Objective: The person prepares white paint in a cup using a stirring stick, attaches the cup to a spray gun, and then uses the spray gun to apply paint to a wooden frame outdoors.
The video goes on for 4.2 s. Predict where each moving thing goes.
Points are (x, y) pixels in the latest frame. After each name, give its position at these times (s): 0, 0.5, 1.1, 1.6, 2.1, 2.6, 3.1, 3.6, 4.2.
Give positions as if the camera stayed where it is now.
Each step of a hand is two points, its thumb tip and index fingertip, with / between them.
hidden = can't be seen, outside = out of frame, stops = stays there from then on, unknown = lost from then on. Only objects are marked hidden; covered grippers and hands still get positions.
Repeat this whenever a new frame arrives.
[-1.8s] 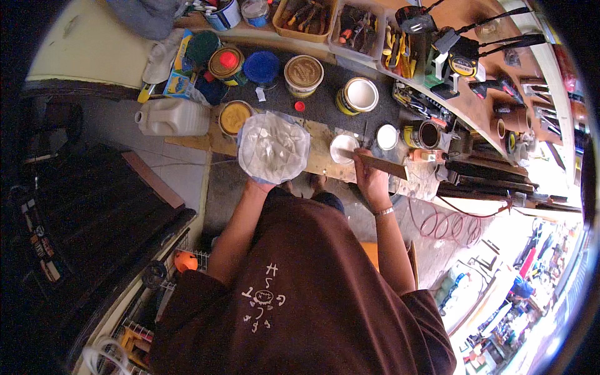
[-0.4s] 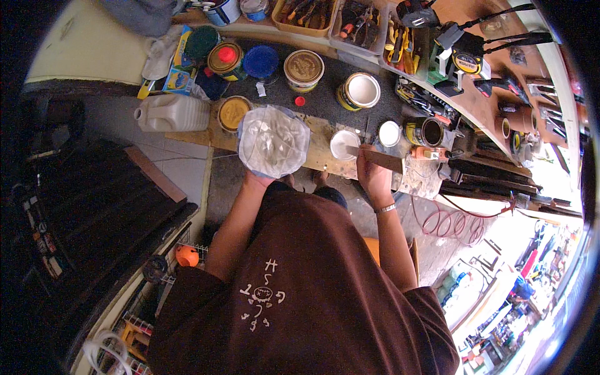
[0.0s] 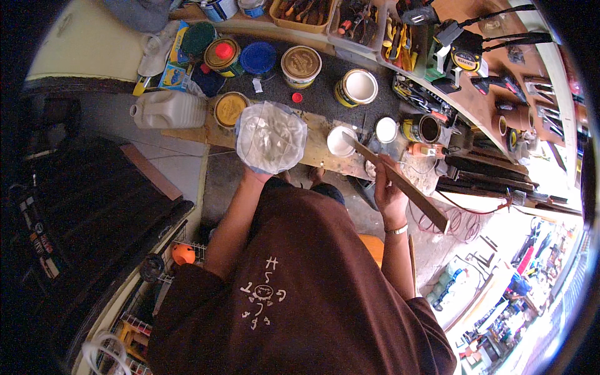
white and blue cloth rag: hidden (272, 135) (272, 136) (273, 137) (295, 134) (365, 129) (315, 94) (257, 133) (283, 116)
wooden stirring stick: (394, 178) (396, 202) (399, 207) (385, 196) (397, 187) (403, 167) (418, 211) (420, 176) (387, 147)
right hand: (381, 165)/(380, 156) (386, 186)/(387, 177) (387, 190)/(389, 182) (374, 185)/(378, 176) (409, 193)/(403, 184) (419, 193)/(413, 175) (375, 203)/(377, 188) (421, 188)/(409, 186) (381, 147)/(374, 146)

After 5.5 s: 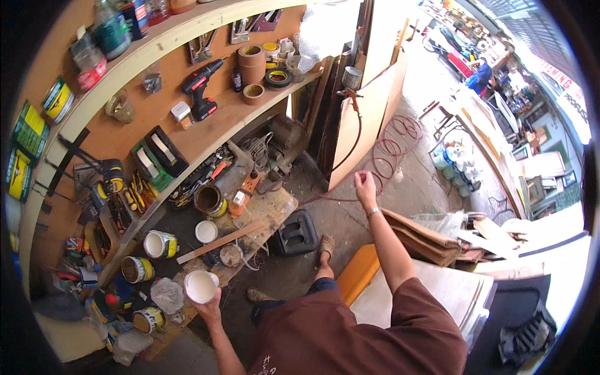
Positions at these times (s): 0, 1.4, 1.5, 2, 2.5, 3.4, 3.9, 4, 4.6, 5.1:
clear plastic cup of white paint: (201, 287) (343, 152) (364, 141) (377, 144) (386, 146) (404, 139) stops
metal spray gun with paint cup: (352, 86) (366, 136) (373, 150) (378, 174) (377, 173) (380, 176) stops
coiled red air hose: (392, 150) (417, 119) (419, 122) (419, 129) (420, 131) stops
left hand: (218, 290)/(187, 281) (356, 176)/(313, 147) (371, 169)/(335, 131) (375, 179)/(352, 127) (381, 182)/(360, 128) (394, 172)/(379, 120) (396, 174)/(385, 122) (396, 175)/(386, 121) (392, 178)/(385, 123) (389, 179)/(383, 122)
right hand: (355, 174)/(358, 174) (358, 149)/(361, 142) (367, 174)/(367, 164) (370, 200)/(371, 194) (367, 201)/(368, 194) (370, 206)/(370, 194) unknown

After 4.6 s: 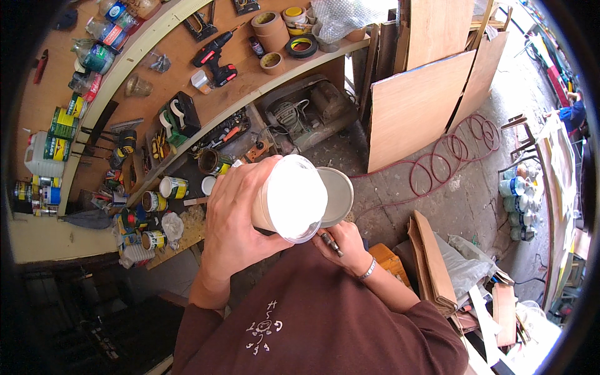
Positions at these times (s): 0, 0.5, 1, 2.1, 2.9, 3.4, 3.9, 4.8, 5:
clear plastic cup of white paint: (293, 199) (292, 196) (287, 192) (283, 187) (238, 232) (188, 229) (184, 224) stops
metal spray gun with paint cup: (336, 206) (334, 205) (332, 203) (332, 193) (331, 190) (307, 206) (303, 205) (307, 201) (299, 207)
coiled red air hose: (445, 159) (444, 157) (441, 155) (440, 150) (393, 183) (341, 199) (283, 246) (290, 189) (286, 180)
left hand: (295, 225)/(277, 157) (290, 224)/(276, 155) (288, 222)/(276, 151) (302, 218)/(258, 158) (282, 244)/(233, 206) (212, 233)/(189, 221) (196, 218)/(185, 224) (191, 240)/(178, 243) (194, 242)/(180, 244)
right hand: (311, 235)/(318, 228) (308, 235)/(315, 222) (307, 234)/(315, 219) (312, 230)/(315, 216) (309, 230)/(317, 232) (286, 229)/(290, 222) (287, 225)/(293, 217) (288, 223)/(298, 215) (277, 225)/(291, 213)

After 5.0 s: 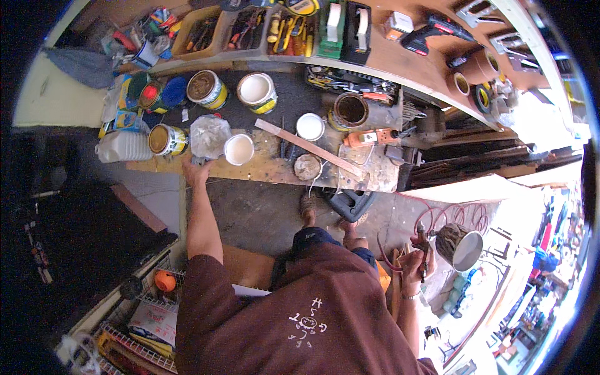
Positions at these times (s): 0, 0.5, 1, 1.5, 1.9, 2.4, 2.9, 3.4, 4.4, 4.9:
metal spray gun with paint cup: (449, 248) (438, 244) (421, 244) (451, 255) (470, 259) (478, 268) (481, 263) (493, 255) (512, 246) (513, 217)
round metal spray gun lid: (199, 160) (267, 191) (509, 283) (516, 283) (519, 292) (518, 299) (521, 296) (534, 271) (551, 257) (543, 234)
coiled red air hose: (448, 217) (481, 225) (492, 252) (501, 264) (502, 272) (502, 280) (503, 278) (514, 260) (526, 249) (519, 241)
left hand: (211, 162)/(189, 156) (257, 195)/(247, 180) (459, 274)/(480, 253) (483, 275)/(496, 263) (493, 281)/(509, 271) (498, 288)/(508, 283) (503, 286)/(512, 281) (511, 263)/(519, 265) (529, 256)/(538, 252) (529, 231)/(527, 208)
right hand: (421, 249)/(420, 237) (411, 244)/(412, 235) (404, 250)/(413, 245) (440, 263)/(448, 259) (458, 273)/(462, 269) (467, 280)/(470, 277) (471, 276)/(472, 274) (488, 259)/(490, 257) (509, 246)/(511, 245) (503, 227)/(505, 222)

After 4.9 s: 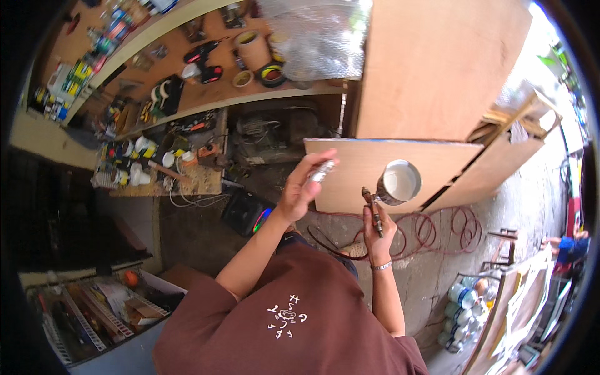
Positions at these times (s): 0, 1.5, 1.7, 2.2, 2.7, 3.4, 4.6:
metal spray gun with paint cup: (391, 189) (351, 126) (353, 120) (349, 132) (329, 217) (404, 271) (476, 294)
round metal spray gun lid: (321, 172) (218, 217) (221, 216) (284, 129) (343, 198) (437, 280) (516, 298)
coiled red air hose: (431, 231) (377, 213) (386, 213) (391, 211) (400, 234) (457, 288) (523, 272)
left hand: (314, 185)/(329, 152) (204, 209)/(221, 203) (207, 207)/(225, 201) (291, 151)/(302, 111) (336, 217)/(374, 198) (423, 297)/(460, 289) (508, 305)/(518, 305)
right hand: (366, 209)/(373, 201) (335, 137)/(337, 132) (335, 134)/(339, 129) (314, 159)/(322, 149) (304, 213)/(313, 213) (374, 271)/(381, 274) (473, 288)/(477, 289)

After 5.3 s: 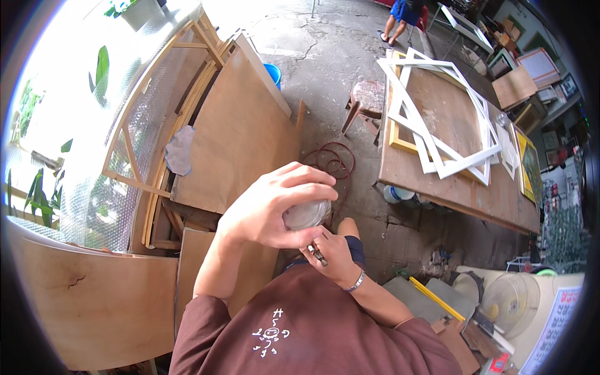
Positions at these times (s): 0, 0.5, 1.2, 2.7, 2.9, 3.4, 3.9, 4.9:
metal spray gun with paint cup: (312, 234) (315, 116) (335, 59) outside outside outside outside outside
round metal spray gun lid: (306, 207) (309, 73) (344, 26) outside outside outside outside outside
coiled red air hose: (331, 162) (339, 98) (375, 82) hidden hidden outside outside outside
left hand: (320, 229)/(337, 189) (316, 88)/(318, 59) (353, 32)/(338, 21) outside outside outside outside outside
right hand: (299, 245)/(307, 234) (304, 130)/(308, 122) (330, 74)/(334, 65) outside outside outside outside outside

